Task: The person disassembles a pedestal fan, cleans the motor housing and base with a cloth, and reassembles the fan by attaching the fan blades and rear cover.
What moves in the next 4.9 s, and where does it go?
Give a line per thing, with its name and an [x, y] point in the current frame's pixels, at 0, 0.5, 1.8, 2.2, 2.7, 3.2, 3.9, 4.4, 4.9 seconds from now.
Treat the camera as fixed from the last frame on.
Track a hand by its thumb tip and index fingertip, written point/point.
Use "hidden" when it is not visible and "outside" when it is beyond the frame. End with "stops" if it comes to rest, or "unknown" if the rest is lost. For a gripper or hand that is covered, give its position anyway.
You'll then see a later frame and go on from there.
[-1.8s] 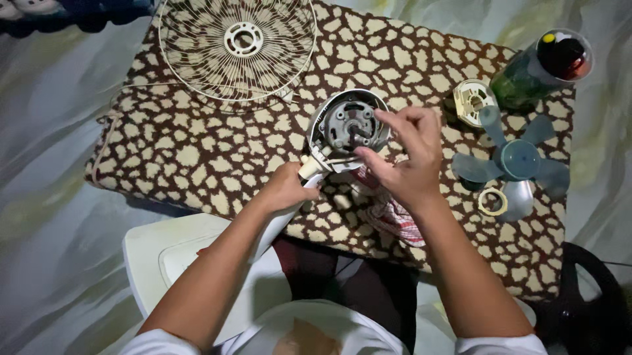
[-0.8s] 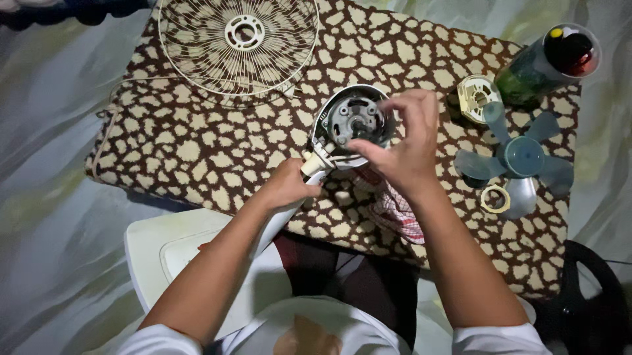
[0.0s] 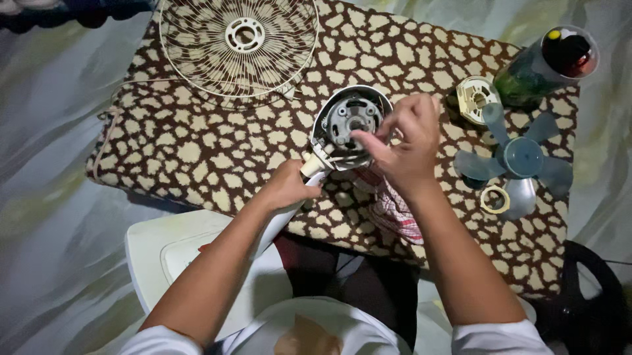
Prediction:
right hand: [356, 133]/[382, 131] [358, 137]/[357, 122] [346, 141]/[383, 117] [347, 130]/[374, 118] [353, 142]/[363, 105] [357, 130]/[355, 102] [342, 134]/[368, 114] [402, 97]/[405, 71] [351, 121]/[348, 115]

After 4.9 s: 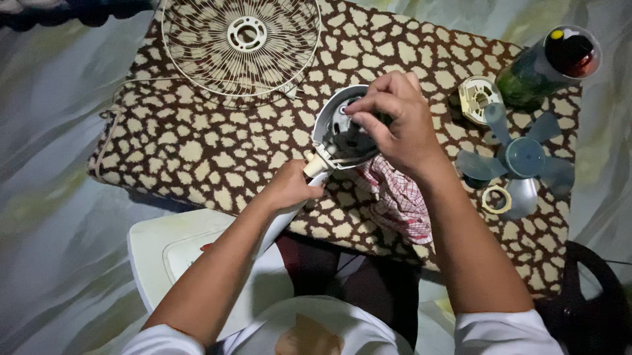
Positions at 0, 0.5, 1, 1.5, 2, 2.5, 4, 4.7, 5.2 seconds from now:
white pedestal fan body with exposed motor: [285, 214] [285, 215] [282, 215] [281, 216] [272, 215] [247, 207] [273, 201] [269, 205] [279, 200]
red and white checkered cloth: [399, 198] [399, 198] [399, 198] [399, 198] [399, 198] [389, 187] [337, 160] [382, 176] [364, 169]
left hand: [320, 194]/[313, 179] [319, 192]/[316, 179] [317, 190]/[304, 175] [317, 191]/[310, 177] [312, 188]/[307, 178] [291, 183]/[285, 170] [310, 168]/[292, 136] [303, 180]/[286, 154] [305, 179]/[286, 153]
right hand: [353, 118]/[351, 112] [399, 101]/[392, 85] [381, 115]/[375, 101] [380, 113]/[372, 108] [391, 116]/[390, 93] [378, 193]/[383, 188] [336, 163]/[352, 143] [369, 199]/[384, 176] [366, 201]/[374, 181]

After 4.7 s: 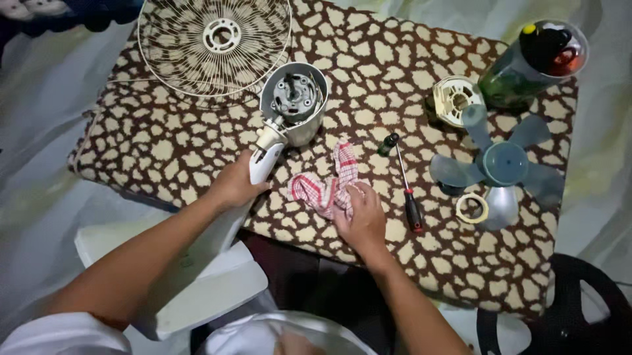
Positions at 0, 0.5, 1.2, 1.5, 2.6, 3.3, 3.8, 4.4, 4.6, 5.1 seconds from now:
white pedestal fan body with exposed motor: [232, 212] [236, 209] [256, 197] [251, 197] [199, 217] [185, 223] [188, 228] [183, 219] [180, 220] [194, 226]
red and white checkered cloth: [331, 187] [320, 176] [317, 186] [316, 177] [359, 197] [287, 203] [277, 205] [308, 137] [295, 175] [210, 240]
left hand: [268, 186]/[252, 158] [264, 186]/[247, 159] [281, 173]/[271, 156] [277, 171]/[264, 151] [226, 219]/[235, 189] [215, 226]/[222, 192] [218, 229]/[216, 200] [238, 212]/[223, 158] [232, 201]/[220, 156] [208, 184]/[225, 159]
right hand: [334, 206]/[349, 182] [332, 208]/[339, 188] [334, 215]/[336, 192] [341, 207]/[340, 185] [388, 201]/[391, 188] [299, 200]/[308, 180] [285, 197]/[302, 175] [325, 136]/[318, 127] [307, 170]/[307, 159] [239, 231]/[223, 214]

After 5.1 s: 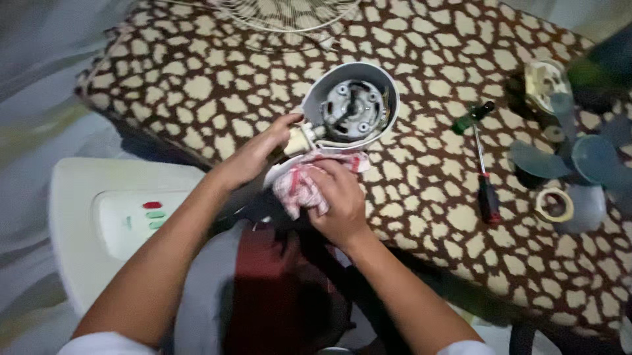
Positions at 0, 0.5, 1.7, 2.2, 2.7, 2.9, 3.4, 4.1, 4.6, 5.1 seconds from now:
white pedestal fan body with exposed motor: [252, 180] [236, 183] [219, 154] [207, 155] [217, 160] [223, 162] [224, 164] [220, 163] [244, 166] [229, 159]
red and white checkered cloth: [304, 182] [275, 150] [41, 128] [117, 114] [201, 223] [150, 229] [203, 159] [252, 137] [412, 151] [382, 137]
left hand: [283, 131]/[297, 112] [40, 229]/outside [68, 224]/[60, 188] [59, 235]/[44, 174] [52, 229]/[42, 175] [54, 231]/[43, 175] [52, 239]/[45, 177] [232, 160]/[208, 113] [303, 158]/[293, 106] [296, 158]/[294, 119]
right hand: [310, 192]/[304, 164] [288, 173]/[274, 140] [47, 139]/[47, 107] [124, 131]/[125, 113] [199, 235]/[191, 217] [164, 253]/[152, 229] [223, 187]/[202, 163] [267, 166]/[255, 142] [417, 162]/[423, 151] [389, 130]/[382, 118]

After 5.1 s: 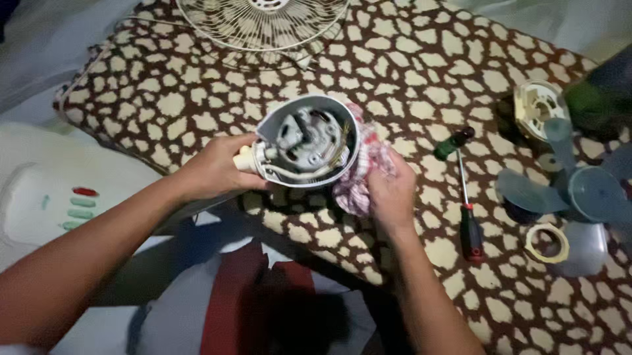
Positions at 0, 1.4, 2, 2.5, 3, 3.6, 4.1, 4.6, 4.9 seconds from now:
white pedestal fan body with exposed motor: [202, 187] [211, 214] [158, 192] [215, 112] [212, 107] [200, 101] stops
red and white checkered cloth: [363, 170] [363, 227] [349, 233] [396, 217] [380, 224] [389, 240] [291, 199] [358, 212] [289, 205]
left hand: [271, 189]/[273, 148] [269, 215]/[276, 179] [231, 214]/[260, 169] [293, 168]/[319, 142] [294, 164]/[326, 121] [286, 163]/[282, 94] [280, 207]/[289, 192] [293, 191]/[302, 168] [265, 231]/[293, 177]
right hand: [371, 163]/[364, 150] [365, 223]/[376, 203] [353, 233]/[369, 206] [394, 217]/[416, 188] [389, 212]/[401, 186] [385, 233]/[395, 237] [291, 219]/[299, 187] [364, 213]/[375, 196] [296, 202]/[305, 178]

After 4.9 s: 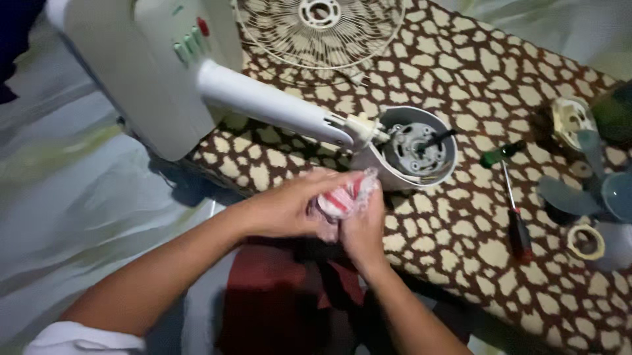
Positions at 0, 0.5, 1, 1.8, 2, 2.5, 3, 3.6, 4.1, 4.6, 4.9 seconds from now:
white pedestal fan body with exposed motor: [276, 106] [276, 106] [276, 106] [203, 68] [215, 62] [229, 58] [226, 78] [249, 96] [249, 96] [267, 94] [280, 95]
red and white checkered cloth: [344, 199] [298, 111] [209, 99] [118, 42] outside outside [187, 95] [238, 126] [316, 136] [441, 194] [421, 141]
left hand: [326, 222]/[352, 172] [277, 131]/[296, 92] [203, 127]/[208, 94] [15, 13]/outside [55, 27]/outside [63, 42]/[36, 16] [46, 53]/[17, 15] [193, 115]/[193, 111] [286, 154]/[285, 155] [359, 178]/[364, 80] [368, 182]/[376, 94]
right hand: [346, 197]/[351, 177] [288, 187]/[295, 151] [265, 163]/[271, 122] [137, 80]/[105, 24] [150, 34]/outside [198, 23]/outside [197, 130]/[172, 108] [256, 149]/[242, 114] [322, 180]/[315, 153] [470, 206]/[468, 186] [432, 127]/[416, 140]

